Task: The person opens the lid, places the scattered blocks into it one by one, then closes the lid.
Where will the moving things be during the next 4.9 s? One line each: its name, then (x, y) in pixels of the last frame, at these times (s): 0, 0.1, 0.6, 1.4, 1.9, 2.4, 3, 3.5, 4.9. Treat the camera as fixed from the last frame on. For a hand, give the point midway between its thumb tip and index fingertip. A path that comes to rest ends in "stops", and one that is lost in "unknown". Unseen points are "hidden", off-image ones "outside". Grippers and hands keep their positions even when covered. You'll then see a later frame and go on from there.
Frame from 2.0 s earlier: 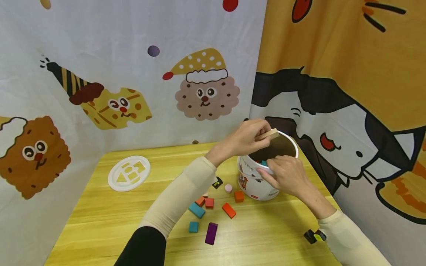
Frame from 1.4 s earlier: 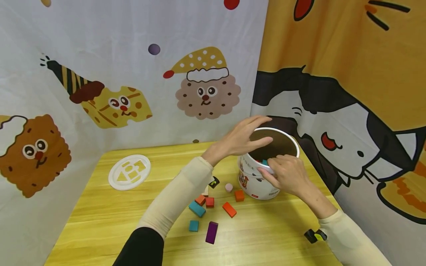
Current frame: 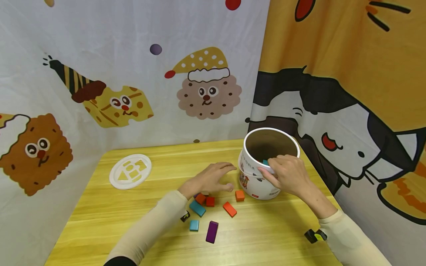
pink cylinder block: (230, 185) (230, 185) (229, 187) (228, 188) (224, 174) (220, 153) (228, 138) (256, 135) hidden
left hand: (236, 177) (236, 180) (234, 189) (232, 192) (228, 178) (225, 155) (232, 140) (260, 136) (262, 139)

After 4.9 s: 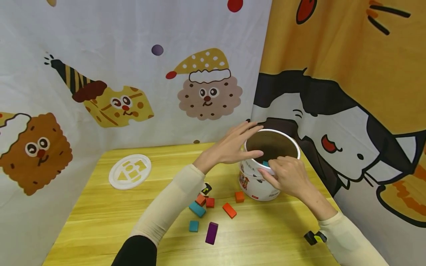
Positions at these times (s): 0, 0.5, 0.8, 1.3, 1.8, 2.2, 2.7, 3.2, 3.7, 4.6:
orange cube block: (239, 197) (239, 197) (239, 197) (239, 197) (239, 197) (239, 196) (238, 195) (235, 191) (228, 178) (226, 146)
left hand: (263, 140) (241, 151) (235, 166) (240, 188) (243, 197) (242, 198) (241, 197) (237, 194) (231, 180) (229, 149)

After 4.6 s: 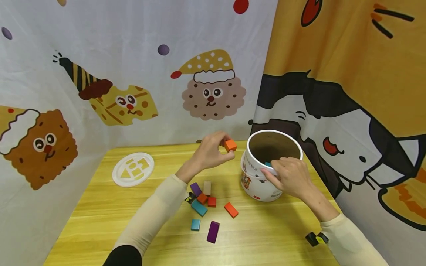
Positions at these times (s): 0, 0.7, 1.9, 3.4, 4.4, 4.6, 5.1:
orange cube block: (230, 146) (252, 134) hidden hidden hidden hidden hidden
left hand: (233, 148) (254, 137) (277, 140) (234, 188) (236, 215) stops

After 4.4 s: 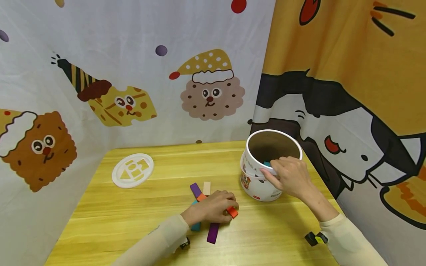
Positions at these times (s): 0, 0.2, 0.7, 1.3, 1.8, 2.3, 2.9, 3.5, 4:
red-orange rectangular block: (232, 211) (232, 212) (231, 210) (230, 187) (229, 168) (238, 148) (261, 139) (270, 139) hidden
left hand: (236, 215) (236, 216) (234, 214) (234, 190) (234, 168) (243, 149) (266, 141) (277, 139) (276, 138)

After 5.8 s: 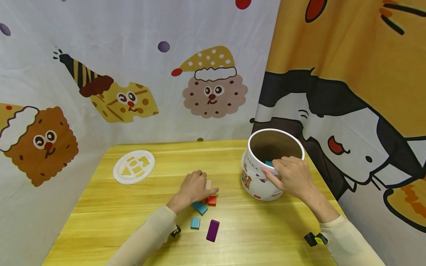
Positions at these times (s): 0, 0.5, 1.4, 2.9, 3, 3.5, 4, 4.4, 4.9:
plain wooden block: (208, 185) (210, 186) (214, 176) (269, 136) (272, 137) hidden hidden hidden hidden
left hand: (212, 188) (210, 190) (216, 178) (271, 137) (274, 138) (283, 141) (275, 145) (253, 150) (217, 163)

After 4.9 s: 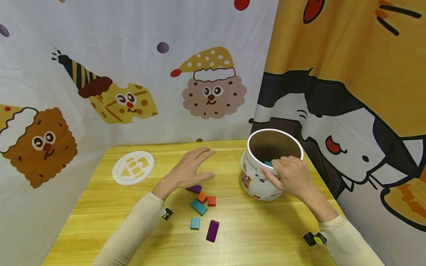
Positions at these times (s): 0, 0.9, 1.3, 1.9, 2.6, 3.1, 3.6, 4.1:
violet rectangular block: (194, 188) (194, 188) (194, 188) (192, 186) (205, 162) (234, 145) (261, 139) (272, 141)
left hand: (216, 164) (200, 187) (199, 191) (196, 189) (211, 163) (239, 146) (268, 140) (279, 142)

